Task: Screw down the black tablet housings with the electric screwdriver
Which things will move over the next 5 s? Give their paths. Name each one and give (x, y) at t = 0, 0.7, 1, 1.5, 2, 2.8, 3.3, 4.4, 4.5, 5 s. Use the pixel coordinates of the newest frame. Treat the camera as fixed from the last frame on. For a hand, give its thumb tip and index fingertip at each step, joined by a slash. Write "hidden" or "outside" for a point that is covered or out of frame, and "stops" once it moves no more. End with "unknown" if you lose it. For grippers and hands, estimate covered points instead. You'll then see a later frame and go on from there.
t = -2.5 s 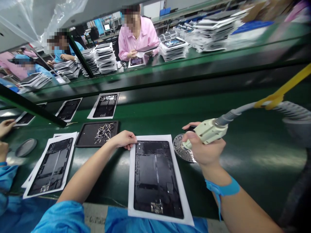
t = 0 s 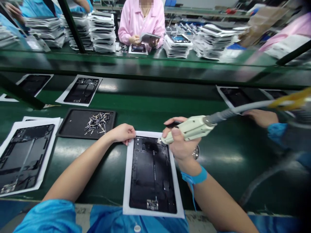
white electric screwdriver: (192, 128) (149, 124) (147, 124) (222, 131) (213, 127) (211, 124) (179, 145) (203, 141) stops
black tablet housing on white sheet: (152, 173) (152, 173) (152, 173) (149, 171) (148, 136) (148, 136) (148, 136) (146, 98) (146, 93) (138, 93)
left hand: (135, 137)/(134, 138) (136, 137)/(133, 138) (135, 138)/(133, 138) (146, 135)/(144, 131) (151, 111)/(149, 112) stops
right hand: (171, 127)/(173, 122) (134, 127)/(138, 120) (132, 127)/(136, 119) (200, 128)/(202, 123) (193, 123)/(196, 120) (191, 122)/(196, 118) (162, 150)/(161, 137) (181, 142)/(185, 130) (181, 141)/(185, 130) (181, 141)/(183, 133)

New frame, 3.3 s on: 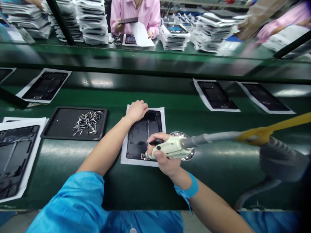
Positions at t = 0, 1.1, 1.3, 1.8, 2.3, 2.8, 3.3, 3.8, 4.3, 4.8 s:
white electric screwdriver: (173, 147) (198, 141) (196, 140) (196, 140) (213, 144) (205, 145) (213, 141) (222, 138) (213, 136) (214, 135)
black tablet housing on white sheet: (143, 134) (141, 94) (140, 89) (132, 89) (117, 90) stops
black tablet housing on white sheet: (216, 95) (216, 95) (216, 95) (216, 95) (239, 84) (225, 86) (159, 120) (148, 173) (150, 184) (146, 177)
right hand: (154, 153)/(154, 138) (174, 143)/(178, 130) (174, 142)/(179, 130) (175, 142)/(177, 133) (200, 145)/(192, 136) (191, 143)/(190, 132) unknown

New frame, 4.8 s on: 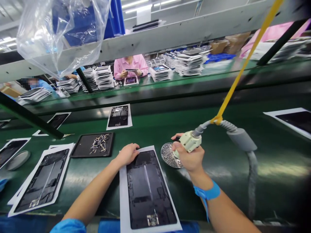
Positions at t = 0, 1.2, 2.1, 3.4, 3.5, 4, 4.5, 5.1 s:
white electric screwdriver: (189, 142) (190, 142) (190, 142) (179, 139) (179, 139) (178, 139) (180, 139) (173, 138)
left hand: (138, 152)/(139, 151) (104, 153)/(105, 156) (129, 153)/(131, 155) (133, 164)/(134, 157) (133, 164)/(135, 157) (133, 161)/(134, 158) (132, 156)/(133, 158) (133, 155)/(132, 159)
right hand: (173, 142)/(176, 138) (173, 142)/(175, 142) (173, 142)/(177, 138) (164, 139)/(167, 135) (164, 139)/(167, 136) (164, 139)/(168, 136) (165, 138)/(168, 135) (159, 137)/(163, 134)

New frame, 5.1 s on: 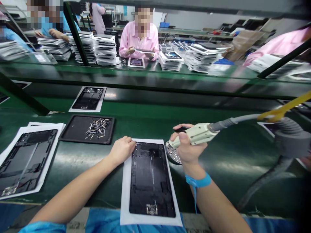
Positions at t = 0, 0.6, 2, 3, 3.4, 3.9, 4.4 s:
white electric screwdriver: (197, 135) (183, 125) (178, 126) (175, 130) (151, 132) (143, 133) (152, 129)
right hand: (178, 131)/(182, 128) (165, 123)/(166, 120) (161, 125)/(163, 121) (156, 131)/(158, 125) (135, 134)/(138, 128) (129, 136)/(132, 131) (138, 132)/(141, 126)

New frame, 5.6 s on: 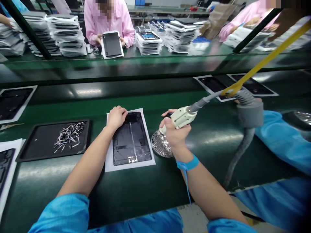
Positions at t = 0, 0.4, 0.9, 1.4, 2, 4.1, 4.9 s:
white electric screwdriver: (181, 118) (179, 118) (153, 147) (147, 147) (178, 139) hidden (175, 133)
black tablet housing on white sheet: (130, 137) (130, 137) (124, 139) (124, 139) (125, 126) hidden (221, 87)
black tablet housing on white sheet: (4, 172) (4, 172) (4, 172) (4, 172) (4, 172) outside (69, 189)
left hand: (126, 112)/(126, 114) (126, 112)/(127, 114) (128, 113)/(128, 115) (128, 113)/(128, 114) (124, 103)/(123, 106) outside unknown
right hand: (164, 117)/(168, 113) (163, 117)/(167, 113) (138, 152)/(139, 139) (129, 153)/(132, 143) (161, 140)/(161, 130) unknown

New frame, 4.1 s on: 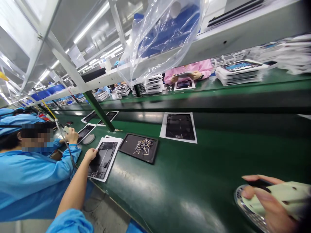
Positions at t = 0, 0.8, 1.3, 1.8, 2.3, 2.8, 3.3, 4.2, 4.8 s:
white electric screwdriver: hidden (302, 197) (306, 187) (309, 193) outside outside outside (308, 188) (306, 189)
black tablet housing on white sheet: (102, 160) (145, 182) (213, 217) (203, 215) (200, 214) stops

